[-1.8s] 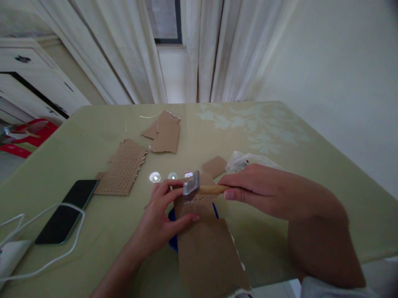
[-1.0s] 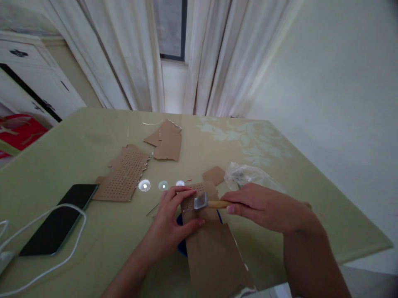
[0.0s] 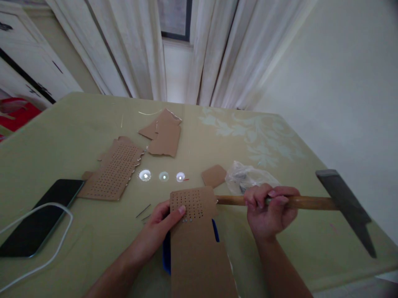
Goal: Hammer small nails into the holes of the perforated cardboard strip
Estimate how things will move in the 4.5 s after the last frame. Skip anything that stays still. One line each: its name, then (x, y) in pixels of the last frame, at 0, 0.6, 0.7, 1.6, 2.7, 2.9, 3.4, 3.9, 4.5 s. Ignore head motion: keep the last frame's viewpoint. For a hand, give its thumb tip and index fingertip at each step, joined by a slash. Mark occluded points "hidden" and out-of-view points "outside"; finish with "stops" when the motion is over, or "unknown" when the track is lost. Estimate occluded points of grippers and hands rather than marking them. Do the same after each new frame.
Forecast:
hammer with wooden handle: (308, 203) (313, 201) (307, 195) (285, 171) (285, 171) (285, 171) (285, 170) (283, 170) (276, 169)
long perforated cardboard strip: (198, 244) (195, 245) (195, 244) (195, 245) (195, 245) (195, 245) (195, 241) (194, 247) (194, 255)
left hand: (184, 204)/(186, 206) (175, 201)/(179, 210) (177, 205)/(182, 213) (184, 216)/(184, 217) (183, 215)/(181, 221) (183, 214)/(182, 220) (177, 209)/(175, 215) unknown
right hand: (281, 194)/(273, 199) (279, 188)/(276, 191) (263, 183)/(259, 190) (253, 177)/(254, 197) (253, 178)/(255, 198) (254, 177)/(256, 198) (254, 177)/(256, 198) stops

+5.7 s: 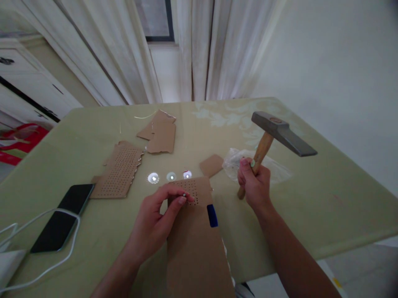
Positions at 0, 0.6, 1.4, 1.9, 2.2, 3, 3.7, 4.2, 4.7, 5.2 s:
hammer with wooden handle: (264, 146) (264, 146) (261, 147) (250, 144) (245, 167) (235, 207) (241, 206) (230, 211) (233, 208) (247, 200)
small metal nail: (185, 195) (187, 201) (189, 203) (191, 203) (193, 204) (190, 206) (193, 206) (190, 206) stops
left hand: (182, 195)/(187, 198) (183, 200)/(191, 202) (186, 204)/(190, 206) (188, 204)/(188, 207) (190, 204)/(191, 206) (188, 203)/(194, 206) (189, 205)/(193, 208) (192, 207)/(195, 198) (198, 216)/(195, 192) (182, 205)/(182, 189)
right hand: (241, 157)/(247, 177) (241, 158)/(247, 178) (239, 159)/(244, 178) (242, 160)/(234, 166) (251, 185)/(240, 192) (251, 224)/(252, 233) (253, 223)/(254, 231) (244, 224)/(248, 230) (240, 220)/(248, 231) (249, 217)/(245, 221)

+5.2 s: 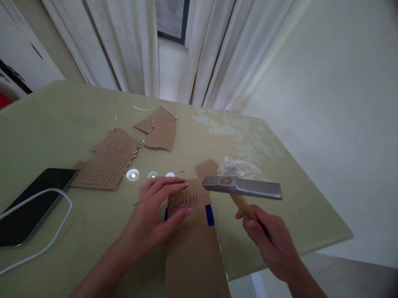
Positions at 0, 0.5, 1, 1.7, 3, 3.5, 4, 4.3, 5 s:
hammer with wooden handle: (242, 204) (300, 201) (303, 209) (298, 205) (234, 216) (234, 210) (252, 210) (253, 213) (249, 212)
small metal nail: (143, 200) (143, 200) (145, 188) (191, 199) (192, 207) (194, 206) (198, 205) stops
left hand: (182, 203)/(184, 188) (138, 204)/(135, 202) (140, 193)/(134, 198) (188, 199)/(188, 200) (187, 203)/(194, 210) (192, 203)/(197, 210) stops
right hand: (244, 219)/(237, 223) (277, 204)/(260, 203) (279, 210)/(262, 207) (279, 209)/(259, 205) (247, 227)/(249, 241) (250, 223)/(255, 239) (257, 224)/(258, 236) (256, 226)/(255, 238) (253, 226)/(255, 240)

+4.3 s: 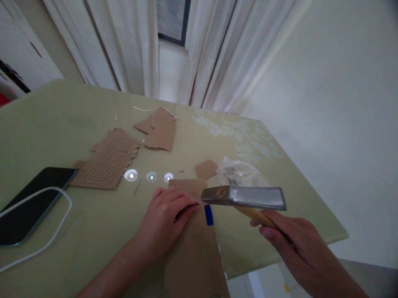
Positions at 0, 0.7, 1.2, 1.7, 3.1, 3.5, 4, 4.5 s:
hammer with wooden handle: (251, 212) (247, 211) (228, 214) (230, 212) (258, 166) (277, 177) (271, 176) (269, 173)
small metal nail: (137, 187) (137, 187) (137, 187) (137, 187) (137, 187) (137, 187) (153, 187) (171, 187)
left hand: (191, 203)/(197, 209) (190, 203)/(197, 208) (193, 211)/(198, 203) (194, 213)/(197, 192) (184, 198)/(191, 191) (145, 181)/(138, 175) (147, 185)/(145, 190) (167, 183)/(167, 180)
right hand: (254, 225)/(253, 236) (251, 225)/(252, 238) (243, 226)/(248, 240) (237, 223)/(242, 239) (250, 178)/(237, 181) (263, 183)/(247, 185) (257, 182)/(243, 185) (256, 182)/(242, 186)

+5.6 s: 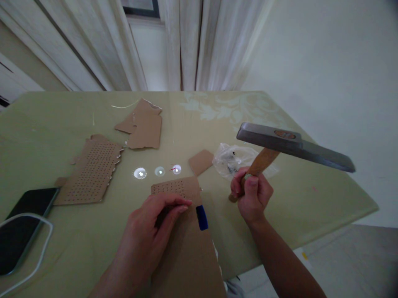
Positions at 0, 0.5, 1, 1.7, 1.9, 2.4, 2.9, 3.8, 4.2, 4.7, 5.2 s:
hammer with wooden handle: (264, 160) (233, 191) (248, 203) (235, 207) (255, 200) (234, 211) (244, 208) (239, 208) (242, 186) (234, 203) (242, 196)
blue plastic container: (179, 228) (179, 228) (179, 228) (179, 228) (179, 228) (179, 228) (179, 228) (179, 228) (182, 223) stops
left hand: (180, 204)/(185, 203) (185, 204)/(189, 205) (186, 203)/(190, 207) (186, 204)/(190, 208) (187, 204)/(190, 209) (185, 204)/(191, 208) (187, 205)/(191, 209) (186, 204)/(192, 206) (187, 199)/(190, 204) (186, 198)/(189, 202) (186, 198)/(189, 200)
right hand: (251, 175)/(236, 178) (241, 205)/(249, 220) (260, 221)/(267, 235) (253, 223)/(268, 242) (261, 220)/(267, 234) (254, 227)/(268, 245) (255, 226)/(267, 243) (251, 224)/(261, 240) (253, 203)/(261, 218) (245, 217)/(257, 236) (254, 215)/(264, 230)

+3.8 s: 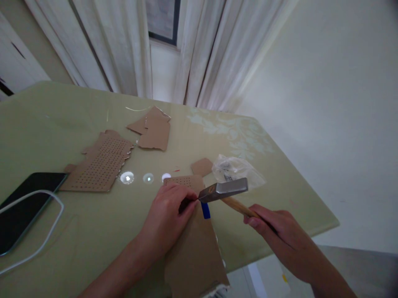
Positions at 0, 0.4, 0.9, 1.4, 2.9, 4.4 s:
hammer with wooden handle: (236, 204) (238, 189) (229, 205) (239, 194) (230, 206) (232, 189)
left hand: (191, 200)/(196, 202) (192, 196)/(195, 199) (191, 194)/(194, 197) (191, 194)/(194, 197) (194, 208)/(194, 186) (187, 194)/(181, 174)
right hand: (246, 215)/(252, 233) (247, 201)/(252, 217) (239, 217)/(247, 235) (249, 206)/(255, 223) (238, 214)/(244, 227) (236, 202)/(234, 213)

